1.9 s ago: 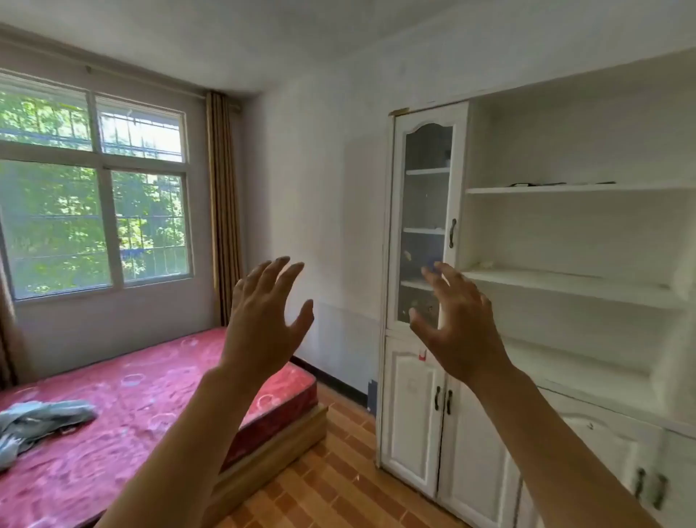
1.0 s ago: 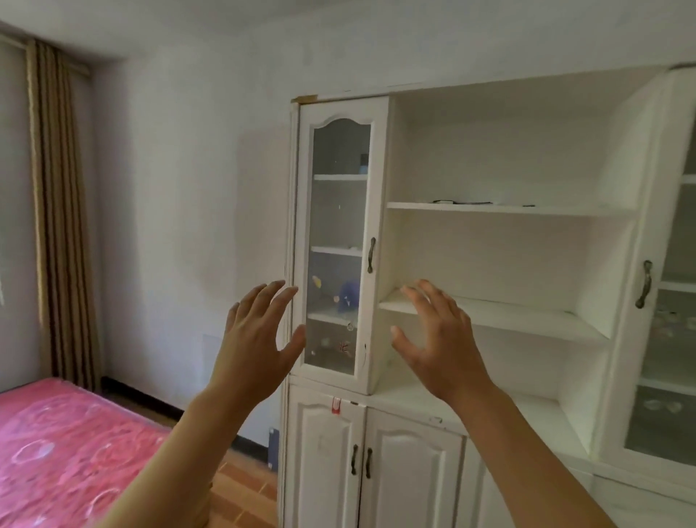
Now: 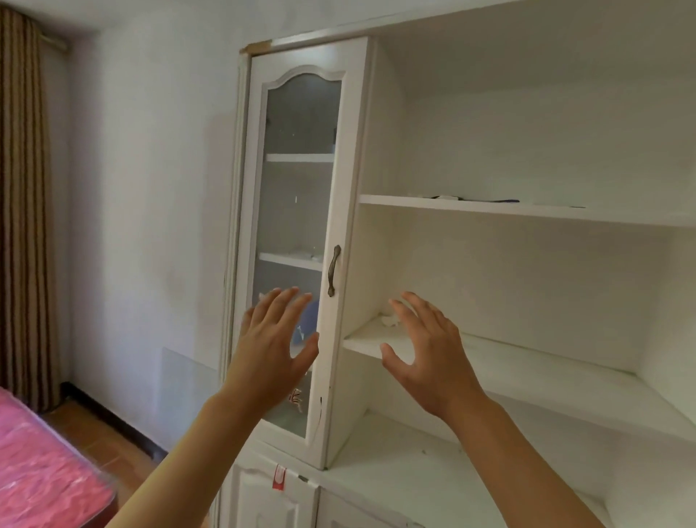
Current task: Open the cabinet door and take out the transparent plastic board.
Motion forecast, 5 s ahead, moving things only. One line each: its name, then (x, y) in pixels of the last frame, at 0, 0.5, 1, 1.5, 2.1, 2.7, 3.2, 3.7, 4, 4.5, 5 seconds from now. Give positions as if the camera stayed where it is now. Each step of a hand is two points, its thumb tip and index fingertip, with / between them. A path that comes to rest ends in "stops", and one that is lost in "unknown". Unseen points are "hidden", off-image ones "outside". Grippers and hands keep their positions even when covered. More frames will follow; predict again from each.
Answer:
white cabinet door with glass pane: (294, 255) (294, 255) (294, 255) (296, 257) (296, 259) (291, 257) (277, 257) (255, 257) (235, 249) (209, 256) (184, 234)
left hand: (320, 333)/(309, 297) (322, 286)/(316, 260) (332, 282)/(325, 254) (335, 283)/(336, 258) (336, 282)/(335, 257) (328, 286)/(326, 257) (306, 289)/(302, 257) (272, 288)/(267, 256) (232, 284)/(229, 254) (188, 309)/(180, 271) (142, 314)/(129, 276)
right hand: (385, 342)/(391, 302) (356, 292)/(364, 266) (345, 288)/(352, 261) (347, 285)/(348, 257) (349, 286)/(349, 259) (337, 286)/(338, 260) (313, 291)/(318, 260) (277, 295)/(283, 260) (240, 297)/(247, 259) (190, 295)/(199, 256) (142, 287)/(142, 249)

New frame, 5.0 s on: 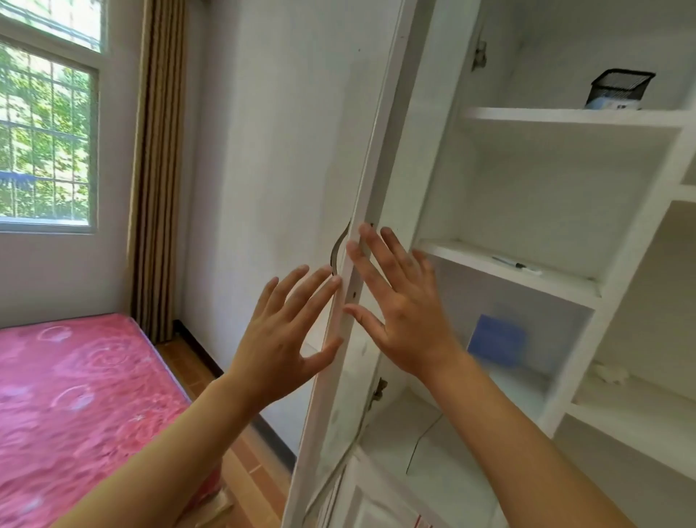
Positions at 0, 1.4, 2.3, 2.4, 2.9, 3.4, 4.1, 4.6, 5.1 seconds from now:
white cabinet door with glass pane: (386, 218) (348, 319) stops
left hand: (343, 338)/(333, 278) (343, 388)/(341, 351) (443, 456)/(432, 421) (443, 455)/(431, 422) (424, 446)/(423, 424) (407, 452)/(412, 435) (391, 453)/(392, 443) (387, 457)/(389, 451) (388, 472)/(390, 463)
right hand: (349, 299)/(359, 241) (368, 369)/(377, 320) (460, 463)/(460, 425) (460, 466)/(460, 429) (450, 466)/(455, 433) (447, 469)/(453, 440) (444, 469)/(455, 441) (462, 473)/(459, 461) (461, 466)/(454, 460)

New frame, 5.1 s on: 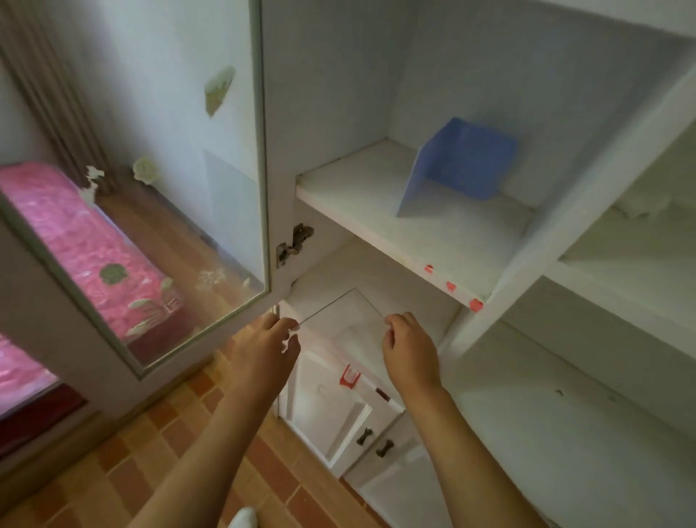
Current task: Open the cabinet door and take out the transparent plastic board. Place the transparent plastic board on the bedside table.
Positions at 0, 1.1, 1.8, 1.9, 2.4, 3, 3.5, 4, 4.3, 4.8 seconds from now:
transparent L-shaped plastic board: (351, 306) outside hidden hidden hidden hidden hidden hidden hidden hidden
left hand: (294, 341)/(298, 331) outside unknown
right hand: (391, 327)/(386, 319) outside unknown

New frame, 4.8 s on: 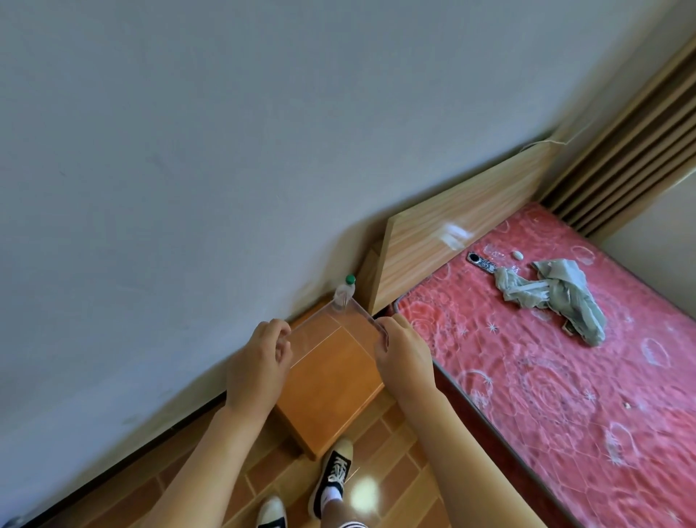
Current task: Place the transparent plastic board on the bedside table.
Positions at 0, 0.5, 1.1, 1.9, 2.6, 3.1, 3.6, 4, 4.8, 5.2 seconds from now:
transparent L-shaped plastic board: (341, 312) (350, 295) (344, 295) (323, 308) (322, 302) (322, 301) (319, 300) (319, 300) (319, 300) hidden
left hand: (286, 344)/(287, 336) (308, 320)/(311, 311) (318, 314)/(320, 305) (297, 319)/(299, 315) (295, 316)/(297, 311) (298, 317)/(297, 309) (302, 321)/(298, 309) (306, 331)/(300, 318) (207, 521)/(185, 511) outside
right hand: (382, 333)/(373, 325) (391, 308)/(383, 301) (385, 302)/(377, 297) (351, 320)/(346, 314) (348, 315)/(343, 305) (349, 311)/(344, 304) (351, 317)/(351, 308) (345, 324)/(345, 312) (249, 464)/(242, 439) outside

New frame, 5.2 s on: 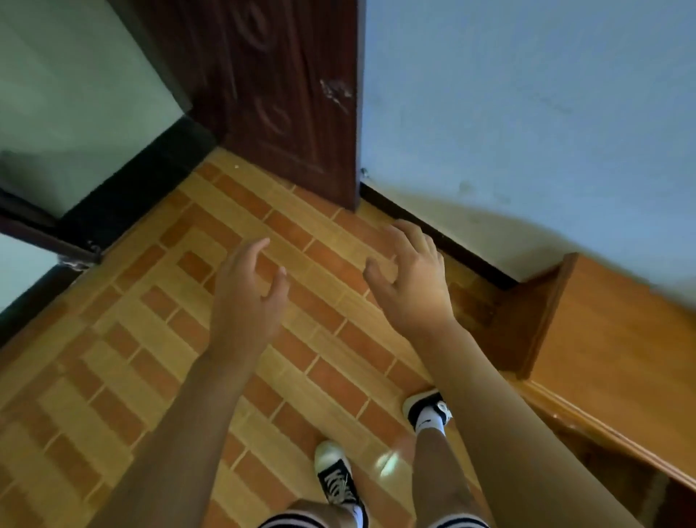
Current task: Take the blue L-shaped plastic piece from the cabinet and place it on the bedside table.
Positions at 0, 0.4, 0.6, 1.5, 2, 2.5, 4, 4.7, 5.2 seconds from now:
left hand: (283, 267)/(268, 237) (114, 362)/(91, 335) (23, 430)/outside unknown
right hand: (368, 253)/(379, 223) (195, 299)/(202, 254) (103, 346)/(106, 293) unknown

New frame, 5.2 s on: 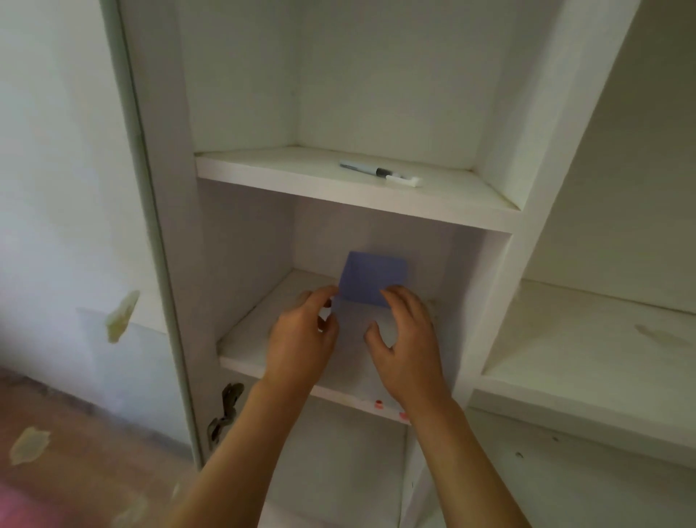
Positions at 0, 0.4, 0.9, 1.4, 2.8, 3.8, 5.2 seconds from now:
blue L-shaped plastic piece: (364, 280) (344, 293) (325, 301) (331, 299) outside hidden hidden
left hand: (333, 317)/(336, 289) (292, 326)/(296, 298) (267, 322)/(267, 294) (281, 320)/(285, 305) unknown
right hand: (374, 324)/(384, 290) (353, 320)/(363, 289) (349, 309)/(350, 274) (386, 317)/(377, 290) outside unknown

